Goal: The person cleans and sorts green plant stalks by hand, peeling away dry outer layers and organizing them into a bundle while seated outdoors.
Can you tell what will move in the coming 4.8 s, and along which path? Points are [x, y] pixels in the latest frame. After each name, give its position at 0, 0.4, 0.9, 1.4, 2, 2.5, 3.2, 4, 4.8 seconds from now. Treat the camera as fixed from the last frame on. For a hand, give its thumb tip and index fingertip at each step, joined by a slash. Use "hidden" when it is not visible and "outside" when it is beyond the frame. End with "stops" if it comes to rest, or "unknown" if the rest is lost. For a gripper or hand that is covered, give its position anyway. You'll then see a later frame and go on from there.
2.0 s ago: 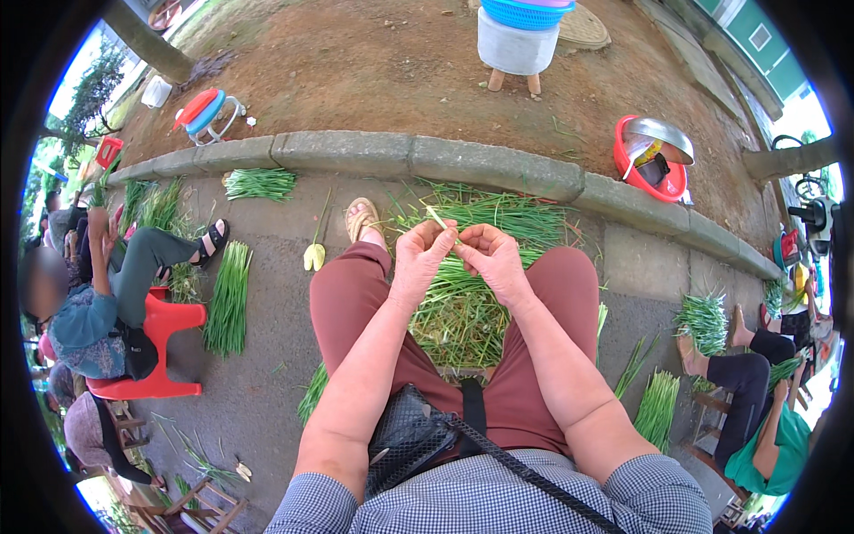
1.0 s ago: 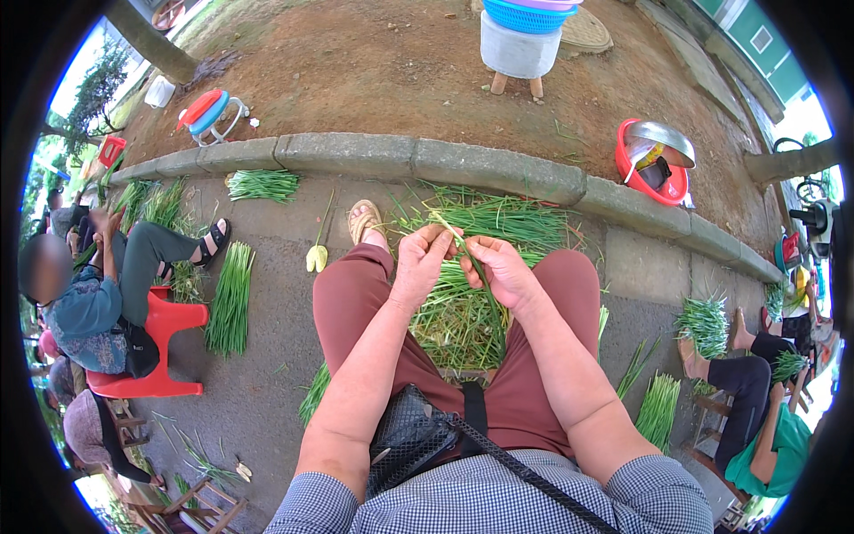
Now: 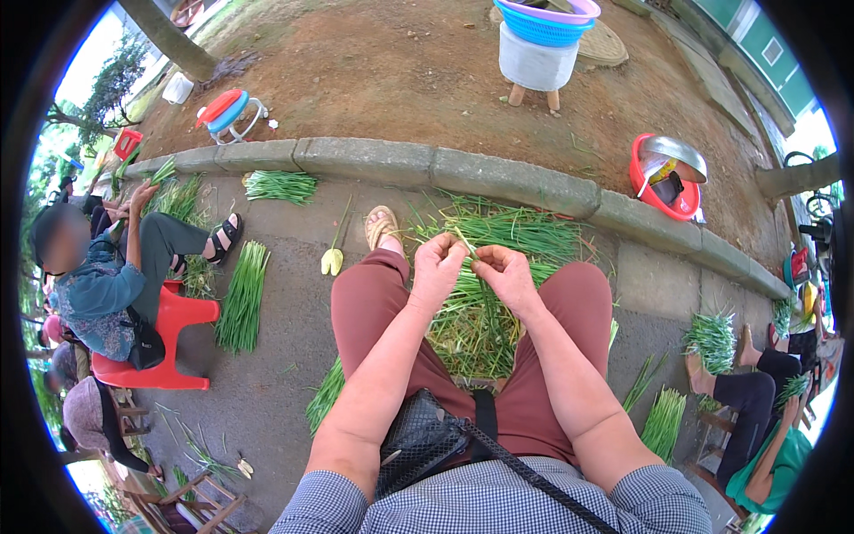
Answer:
green stalk with pale end: [480, 271] [487, 276] [499, 267] [508, 264] [495, 262] [472, 274] [406, 224] [400, 229] [433, 258]
left hand: [462, 246]/[464, 255] [454, 238]/[459, 244] [468, 272]/[456, 271] [471, 282]/[475, 259] [480, 254]/[469, 233] [464, 242]/[470, 237] [359, 214]/[376, 195] [354, 217]/[372, 199] [427, 221]/[443, 230]
right hand: [474, 265]/[474, 255] [483, 257]/[482, 250] [506, 241]/[504, 239] [505, 240]/[504, 238] [488, 254]/[490, 248] [474, 286]/[476, 278] [468, 319]/[470, 311] [543, 252]/[528, 248] [487, 259]/[485, 260]

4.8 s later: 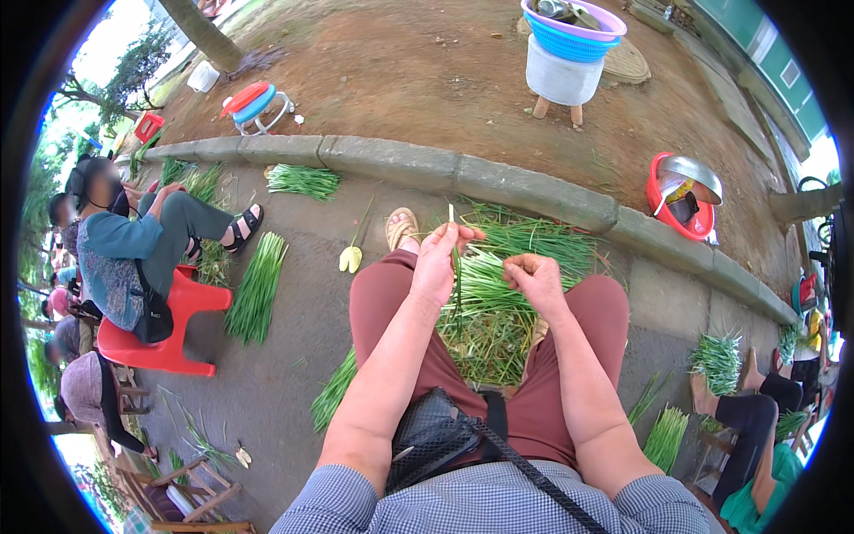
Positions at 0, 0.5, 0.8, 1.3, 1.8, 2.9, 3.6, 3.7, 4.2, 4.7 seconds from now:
green stalk with pale end: [456, 260] [475, 276] [462, 267] [421, 243] [411, 258] [398, 246] [419, 235] [421, 234] [451, 248] [470, 255]
left hand: [453, 224]/[467, 234] [478, 239]/[488, 257] [443, 218]/[461, 234] [377, 206]/[394, 206] [330, 214]/[344, 203] [341, 210]/[357, 198] [365, 205]/[375, 191] [373, 204]/[381, 191] [432, 217]/[440, 204] [470, 233]/[471, 223]
right hand: [507, 266]/[505, 266] [492, 273]/[487, 262] [520, 252]/[511, 255] [499, 288]/[490, 289] [503, 296]/[498, 300] [542, 247]/[541, 245] [506, 258]/[496, 258] [504, 258]/[492, 257] [479, 289]/[470, 275] [482, 282]/[474, 276]

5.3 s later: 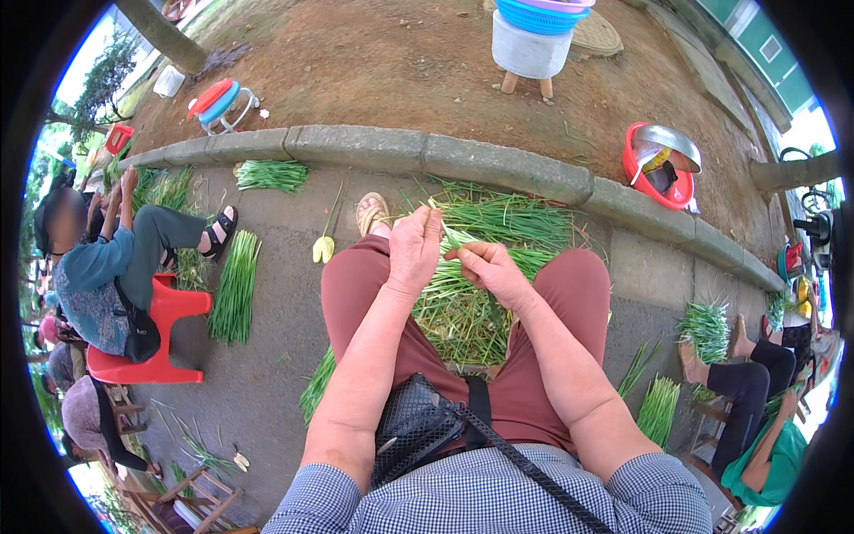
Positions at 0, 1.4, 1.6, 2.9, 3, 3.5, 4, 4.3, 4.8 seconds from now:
green stalk with pale end: [447, 240] [418, 249] [414, 251] [409, 240] [408, 241] [416, 238] [435, 241] stops
small bunch of green stalks: hidden hidden hidden [490, 219] [490, 219] [505, 200] [526, 154] [525, 139] [512, 174]
left hand: [436, 211]/[435, 231] [390, 204]/[411, 202] [387, 207]/[408, 208] [401, 217]/[425, 224] [401, 218]/[427, 226] [411, 213]/[435, 221] [426, 208]/[448, 216] [427, 206]/[448, 214] [445, 210]/[453, 207]
right hand: [461, 252]/[447, 259] [464, 301]/[468, 293] [489, 282]/[486, 282] [480, 234]/[478, 231] [482, 234]/[479, 231] [494, 200]/[497, 196] [525, 162]/[523, 152] [529, 144]/[520, 113] [505, 173]/[512, 153]

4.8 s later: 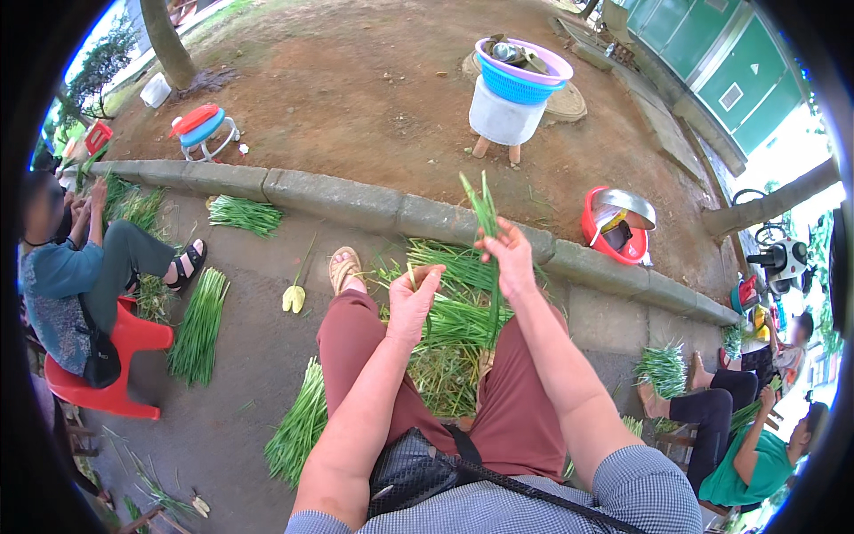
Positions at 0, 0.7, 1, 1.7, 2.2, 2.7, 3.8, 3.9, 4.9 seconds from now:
green stalk with pale end: [422, 304] [405, 290] hidden hidden hidden hidden hidden hidden hidden
small bunch of green stalks: [491, 240] [423, 276] [414, 271] [437, 296] [430, 295] [435, 297] [412, 296] [414, 296] [425, 313]
left hand: [436, 272]/[441, 270] [426, 269]/[423, 272] [409, 258]/[414, 256] [442, 283]/[438, 272] [427, 274]/[425, 268] [435, 276]/[431, 276] [398, 259]/[405, 257] [399, 259]/[408, 258] [432, 274]/[445, 303]
right hand: [487, 240]/[493, 221] [432, 303]/[433, 269] [426, 328]/[425, 279] [446, 282]/[448, 272] [459, 276]/[458, 278] [444, 283]/[449, 275] [486, 267]/[487, 266] [480, 272]/[482, 271] [476, 257]/[467, 256]

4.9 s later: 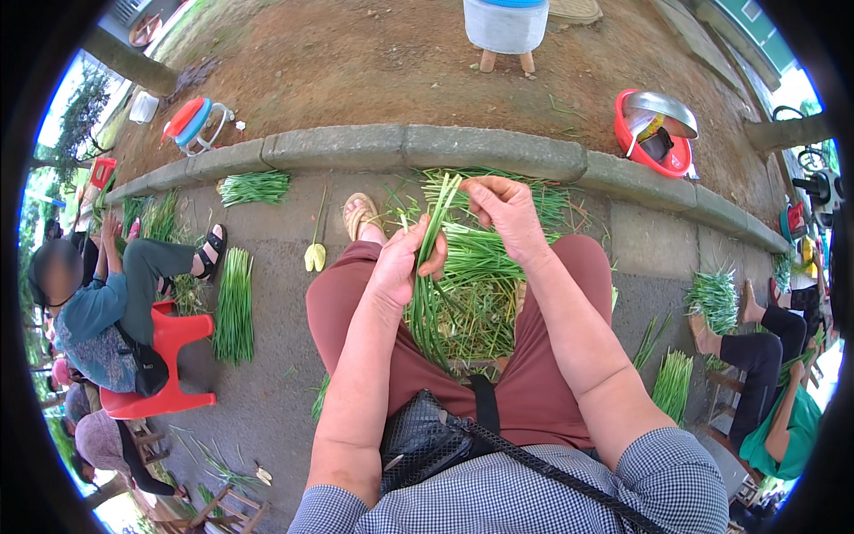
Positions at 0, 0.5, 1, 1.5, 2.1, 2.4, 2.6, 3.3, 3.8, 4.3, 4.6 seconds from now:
small bunch of green stalks: [424, 260] [421, 255] [427, 243] [438, 247] [421, 261] [419, 259] [422, 261] [444, 257] stops
left hand: [422, 215]/[441, 247] [419, 210]/[440, 233] [441, 220]/[436, 205] [455, 238]/[439, 194] [429, 215]/[433, 221] [421, 211]/[437, 225] [427, 214]/[441, 231] [457, 230]/[463, 235] [447, 224]/[464, 233] [436, 216]/[455, 224] [444, 223]/[464, 237]
right hand: [472, 187]/[463, 187] [486, 207]/[485, 194] [470, 214]/[476, 201] [449, 221]/[453, 212] [482, 221]/[488, 219] [474, 250]/[475, 233] [463, 204]/[457, 191] [462, 196]/[462, 204] [466, 191]/[466, 191] [464, 199]/[463, 196] [469, 188]/[460, 186]

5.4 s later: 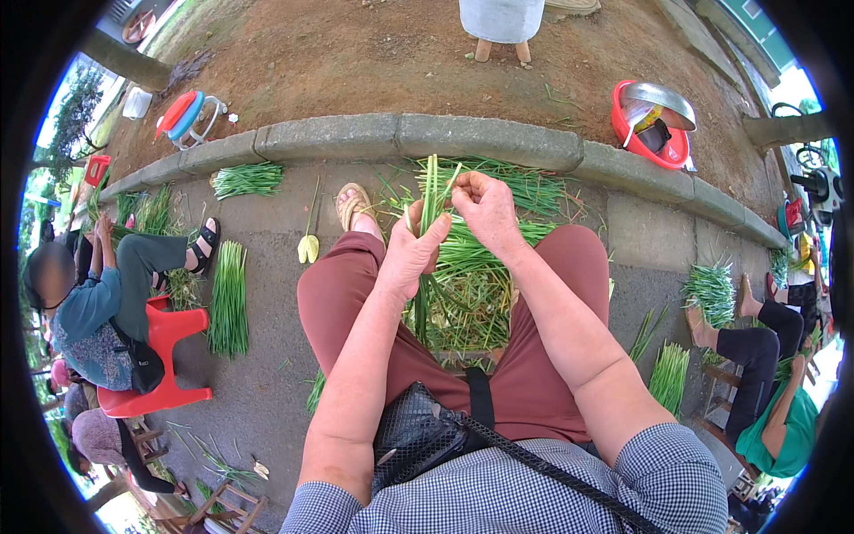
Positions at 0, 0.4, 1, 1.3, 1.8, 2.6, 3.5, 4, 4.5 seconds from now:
small bunch of green stalks: [426, 243] [409, 251] [406, 250] [415, 239] [397, 249] [432, 253] [440, 249] [436, 252] [432, 253]
left hand: [434, 208]/[446, 214] [410, 204]/[421, 210] [426, 210]/[435, 223] [430, 225]/[436, 213] [408, 198]/[417, 200] [438, 211]/[456, 215] [432, 208]/[461, 217] [435, 210]/[443, 210] [428, 206]/[434, 207]
right hand: [454, 190]/[452, 190] [490, 164]/[483, 163] [452, 196]/[454, 194] [462, 203]/[464, 212] [478, 172]/[475, 189] [502, 151]/[476, 160] [462, 184]/[453, 188] [452, 192]/[450, 197] [466, 178]/[465, 180]

